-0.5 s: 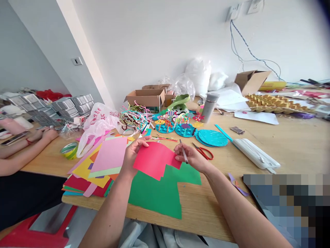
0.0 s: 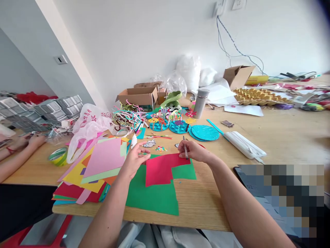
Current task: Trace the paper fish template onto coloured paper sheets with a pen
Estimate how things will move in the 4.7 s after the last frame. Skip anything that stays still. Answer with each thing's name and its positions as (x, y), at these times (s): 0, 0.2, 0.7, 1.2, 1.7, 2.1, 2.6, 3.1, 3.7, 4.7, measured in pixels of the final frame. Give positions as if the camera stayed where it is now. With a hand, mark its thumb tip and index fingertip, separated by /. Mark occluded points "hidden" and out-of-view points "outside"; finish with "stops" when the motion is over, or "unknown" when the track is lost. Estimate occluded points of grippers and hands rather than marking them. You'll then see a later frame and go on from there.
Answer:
pen: (186, 148) (188, 149) (189, 151) (189, 151) (188, 150) (186, 149) (185, 148) (199, 141) stops
left hand: (152, 153)/(147, 143) (153, 153)/(149, 146) (153, 159)/(152, 149) (152, 159)/(150, 150) (150, 160)/(150, 151) (149, 159)/(149, 153) (146, 155)/(146, 148) (147, 144)/(147, 141) (152, 147)/(150, 146) (151, 145)/(147, 142)
right hand: (179, 157)/(180, 151) (183, 157)/(183, 152) (184, 155)/(186, 155) (186, 157)/(186, 155) (185, 156)/(186, 155) (182, 155)/(184, 154) (177, 151)/(182, 152) (188, 137)/(193, 141) stops

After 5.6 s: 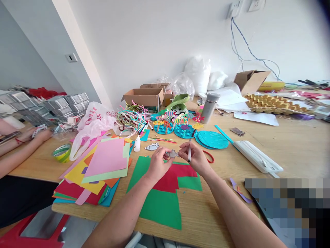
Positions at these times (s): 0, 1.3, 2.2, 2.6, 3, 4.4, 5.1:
pen: (189, 152) (187, 151) (202, 148) (201, 147) (202, 147) (201, 147) (196, 158)
small grey paper fish: (173, 154) (172, 155) (153, 150) hidden hidden (149, 153) (149, 153)
outlined paper fish template: (152, 147) (152, 147) (152, 147) (152, 147) (155, 145) (190, 171) (186, 167)
left hand: (172, 158)/(172, 154) (169, 154)/(166, 147) (149, 151)/(151, 148) (148, 149)/(149, 148) (154, 149)/(152, 148) (188, 174)/(185, 173) (188, 187)/(185, 177)
right hand: (178, 154)/(181, 149) (176, 155)/(180, 150) (191, 143)/(194, 144) (190, 144)/(193, 144) (191, 144)/(193, 144) (193, 140)/(195, 142) (189, 168)/(184, 151)

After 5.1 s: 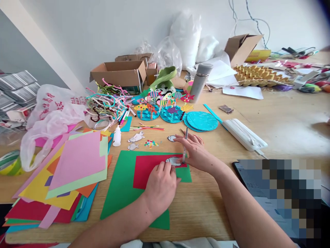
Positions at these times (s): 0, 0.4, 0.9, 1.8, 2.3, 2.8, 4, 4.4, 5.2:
pen: (185, 146) (185, 146) (188, 143) (194, 139) (185, 146) (186, 144) (180, 145) stops
right hand: (178, 158)/(172, 140) (177, 160)/(173, 140) (180, 152)/(178, 136) (185, 144)/(183, 133) (179, 156)/(174, 139) (178, 152)/(174, 137) (168, 146)/(173, 153) stops

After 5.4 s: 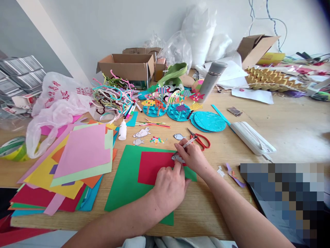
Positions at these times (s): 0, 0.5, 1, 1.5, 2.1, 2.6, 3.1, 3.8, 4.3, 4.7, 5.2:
pen: (188, 144) (188, 143) (188, 144) (189, 144) (190, 143) (192, 142) (193, 141) (194, 140) (196, 142) stops
left hand: (187, 180)/(180, 167) (187, 179)/(180, 166) (188, 177)/(182, 167) (187, 177)/(182, 166) (188, 176)/(182, 164) (187, 176)/(182, 166) (188, 175)/(183, 167) (188, 174)/(185, 163) (188, 173)/(187, 160) stops
right hand: (176, 145)/(180, 152) (178, 143)/(182, 151) (179, 143)/(183, 150) (180, 143)/(183, 149) (181, 142)/(186, 149) (184, 141)/(188, 148) (186, 140)/(188, 147) (186, 140)/(188, 146) (188, 141)/(193, 150) stops

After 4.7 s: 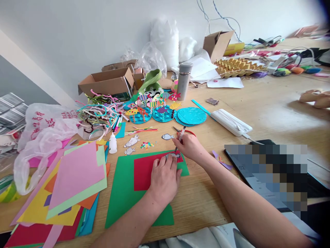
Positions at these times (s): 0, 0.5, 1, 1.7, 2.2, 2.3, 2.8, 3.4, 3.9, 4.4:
pen: (180, 138) (181, 137) (180, 137) (181, 137) (189, 142) stops
right hand: (174, 139)/(179, 146) (175, 140)/(179, 146) (175, 140)/(178, 146) (173, 141)/(180, 145) (180, 144)/(184, 149) (180, 143)/(184, 149) (182, 143)/(185, 148) (183, 144)/(185, 149) stops

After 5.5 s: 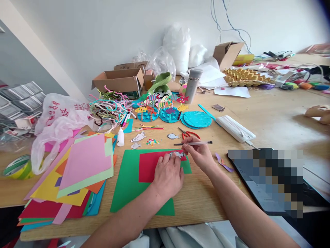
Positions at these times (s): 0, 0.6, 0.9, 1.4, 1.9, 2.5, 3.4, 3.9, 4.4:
pen: (193, 143) (177, 138) (177, 140) (176, 141) (176, 141) (174, 142) stops
right hand: (182, 144)/(183, 144) (170, 141)/(172, 145) (171, 142)/(174, 147) (171, 143)/(173, 148) (171, 144)/(173, 148) (168, 145)/(171, 149) stops

